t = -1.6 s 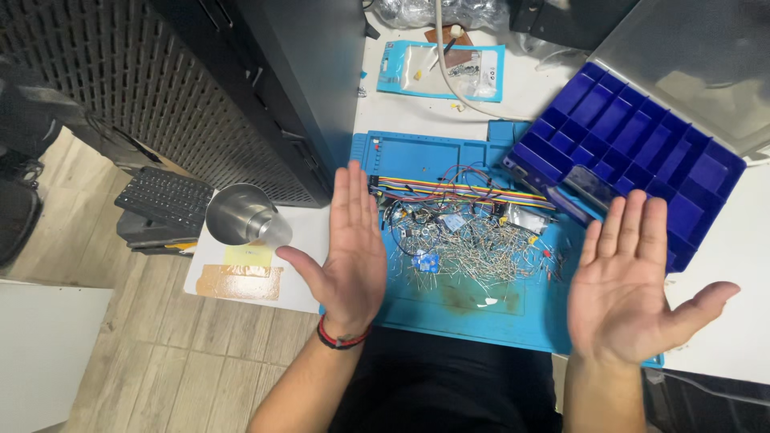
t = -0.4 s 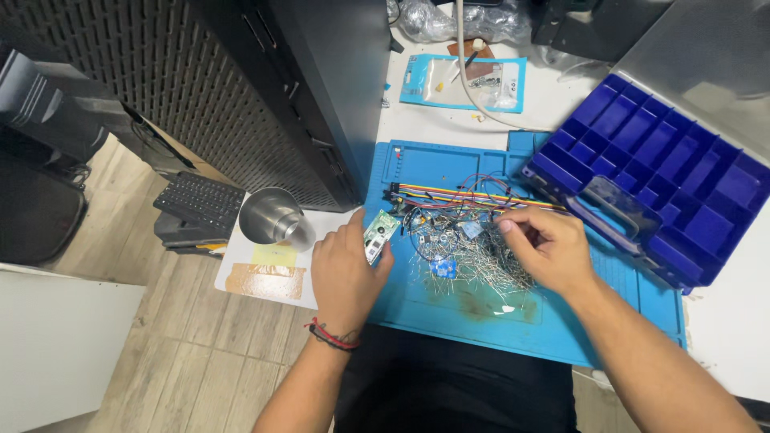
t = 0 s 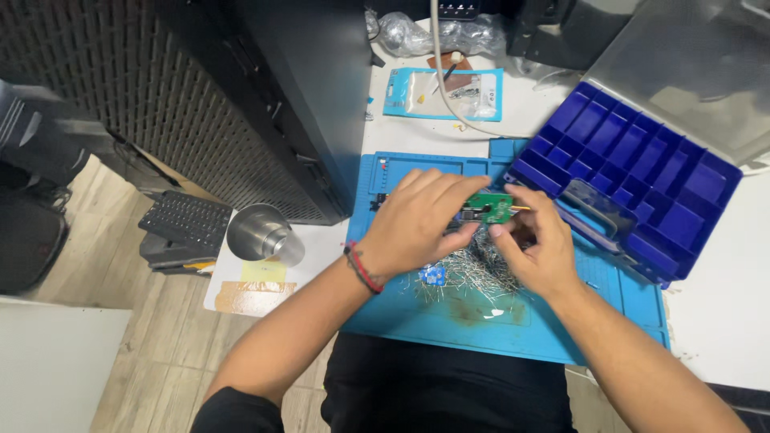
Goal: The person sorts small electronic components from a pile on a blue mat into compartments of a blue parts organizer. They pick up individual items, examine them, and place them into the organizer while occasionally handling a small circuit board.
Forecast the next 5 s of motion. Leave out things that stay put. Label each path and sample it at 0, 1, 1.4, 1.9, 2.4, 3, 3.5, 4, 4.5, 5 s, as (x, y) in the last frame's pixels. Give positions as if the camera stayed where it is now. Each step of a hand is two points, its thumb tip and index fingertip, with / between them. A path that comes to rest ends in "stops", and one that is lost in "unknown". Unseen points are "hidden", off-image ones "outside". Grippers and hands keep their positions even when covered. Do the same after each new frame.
green LCD circuit board: (487, 209) (500, 193) (504, 197) (504, 196) (500, 196) (501, 196) (502, 203) (616, 135) (582, 99) (569, 107)
left hand: (475, 221)/(486, 180) (493, 206)/(492, 180) (490, 204)/(484, 183) (493, 207)/(482, 189) (494, 210)/(486, 183) (493, 206)/(486, 171) (486, 217)/(489, 217) (496, 220)/(479, 193) (479, 213)/(474, 199) (477, 208)/(473, 201)
right hand: (497, 226)/(509, 189) (505, 204)/(510, 196) (507, 213)/(516, 210) (510, 209)/(514, 208) (508, 209)/(517, 200) (513, 205)/(525, 180) (483, 240)/(527, 167) (580, 163)/(647, 93) (561, 123)/(601, 73) (571, 131)/(649, 48)

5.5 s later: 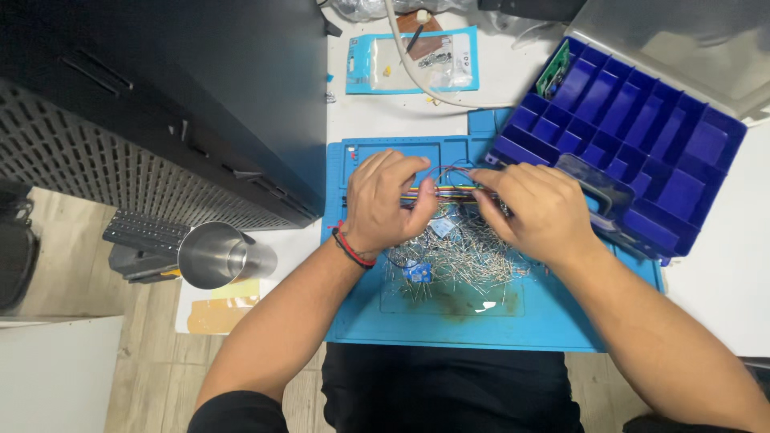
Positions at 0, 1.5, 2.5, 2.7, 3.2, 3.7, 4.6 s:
left hand: (428, 179)/(429, 161) (446, 217)/(418, 217) (455, 248)/(448, 247) (458, 247)/(451, 242) (473, 219)/(475, 201) (485, 219)/(485, 203) (476, 207)/(480, 203)
right hand: (478, 189)/(475, 177) (438, 250)/(449, 240) (475, 256)/(478, 241) (475, 249)/(476, 241) (483, 218)/(479, 212) (484, 207)/(486, 202) (482, 206)/(484, 202)

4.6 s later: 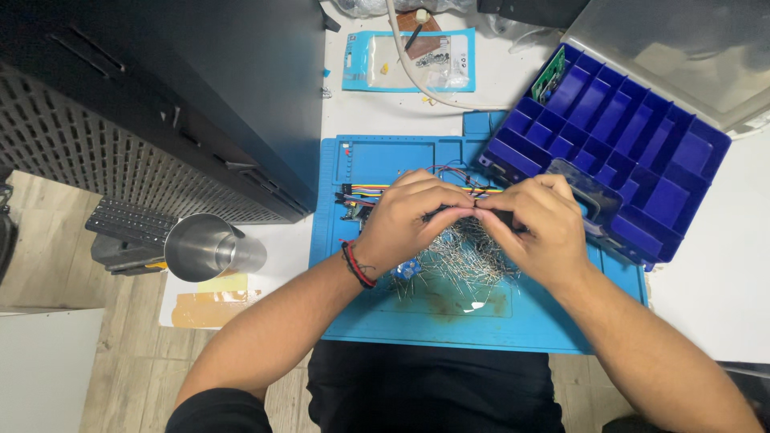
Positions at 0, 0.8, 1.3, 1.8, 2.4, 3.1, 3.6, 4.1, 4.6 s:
small resistor with thin leads: (474, 208) (478, 217) (479, 216) (480, 212) (482, 215) (480, 217) (481, 221) (529, 183) (667, 104)
left hand: (469, 208)/(474, 205) (472, 217)/(475, 212) (471, 216)/(483, 211) (469, 213)/(479, 207) (471, 220)/(483, 215) (473, 221)/(483, 213) (471, 225)/(477, 223) (470, 219)/(477, 191) (475, 229)/(475, 211)
right hand: (475, 208)/(477, 204) (478, 215)/(481, 213) (477, 216)/(480, 215) (481, 214)/(488, 210) (481, 215)/(488, 215) (481, 212)/(485, 211) (482, 217)/(488, 219) (540, 174)/(538, 179) (674, 103)/(669, 109)

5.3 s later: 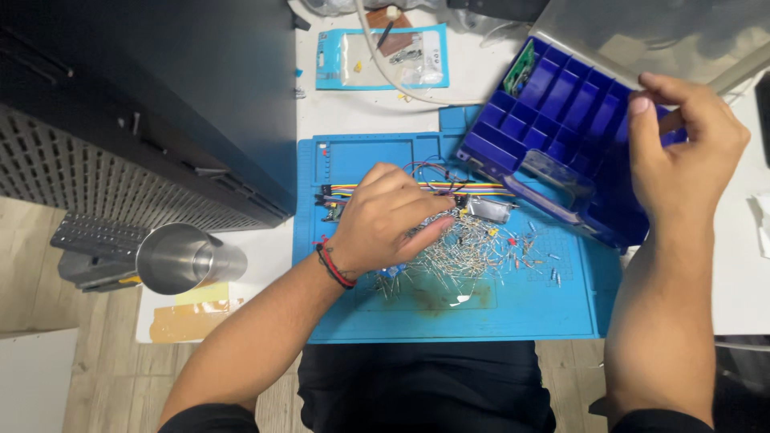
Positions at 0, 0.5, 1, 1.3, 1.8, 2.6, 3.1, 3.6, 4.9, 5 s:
left hand: (453, 219)/(450, 207) (433, 241)/(435, 216) (438, 252)/(433, 238) (442, 240)/(433, 234) (444, 219)/(433, 223) (452, 216)/(453, 207) (449, 210)/(449, 210) (454, 218)/(448, 212) (451, 214)/(456, 214) (451, 215)/(457, 214)
right hand: (644, 99)/(644, 81) (453, 245)/(450, 225) (458, 247)/(455, 236) (456, 245)/(458, 236) (456, 222)/(454, 217) (466, 210)/(469, 205) (463, 216)/(466, 214) stops

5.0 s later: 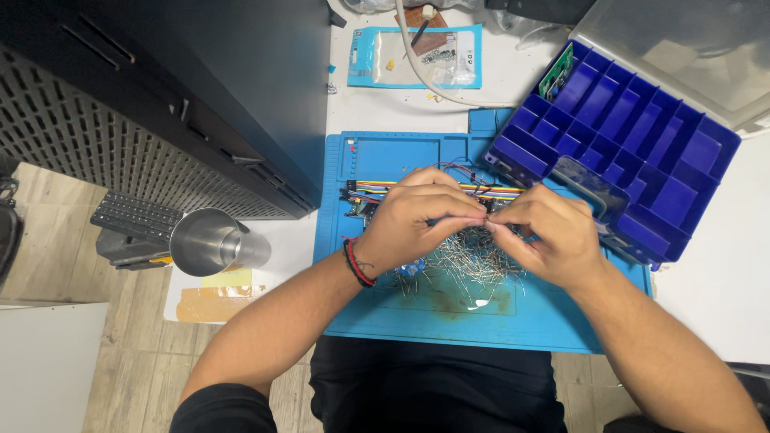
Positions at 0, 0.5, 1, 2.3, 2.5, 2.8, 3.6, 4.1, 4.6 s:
small resistor with thin leads: (486, 219) (489, 221) (489, 224) (492, 226) (491, 224) (490, 223) (668, 111) hidden hidden
left hand: (477, 217)/(483, 217) (482, 224)/(488, 218) (481, 227)/(487, 223) (481, 230)/(485, 225) (477, 226)/(481, 222) (479, 225)/(482, 219) (452, 179)/(451, 179) (456, 185)/(455, 186) (466, 202)/(464, 200)
right hand: (486, 220)/(488, 218) (487, 218)/(493, 219) (488, 221)/(493, 222) (487, 224)/(498, 217) (494, 219)/(500, 224) (492, 218)/(496, 225) (667, 118)/(679, 121) (693, 106)/(758, 56) (547, 187)/(587, 228)

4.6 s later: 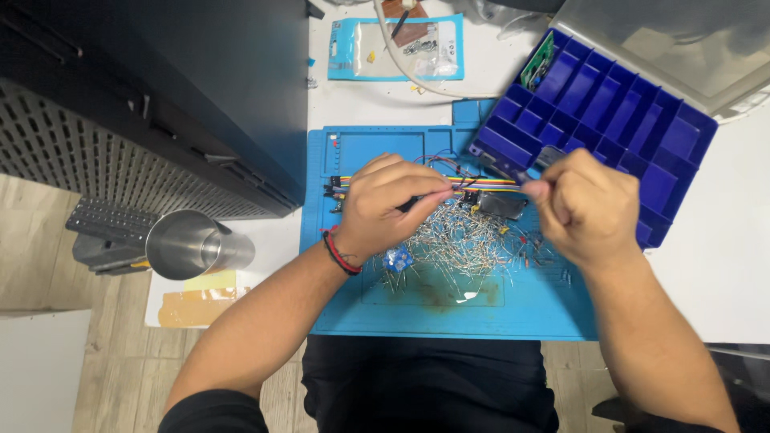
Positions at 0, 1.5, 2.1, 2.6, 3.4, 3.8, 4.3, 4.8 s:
short curved jumper wire: hidden (463, 216) (460, 205) (463, 208) (468, 203) (470, 207) (465, 210) (540, 113)
left hand: (451, 194)/(448, 192) (460, 223)/(458, 210) (451, 204)/(452, 203) (457, 210)/(462, 202) (455, 201)/(459, 198) (456, 207)/(462, 206) (459, 208)/(463, 206) (461, 211)/(463, 194)
right hand: (532, 176)/(572, 217) (465, 220)/(468, 220) (466, 212)/(451, 189) (468, 211)/(466, 204) (467, 208)/(473, 204) (471, 211)/(472, 203) (471, 210)/(469, 207) (555, 117)/(557, 111)

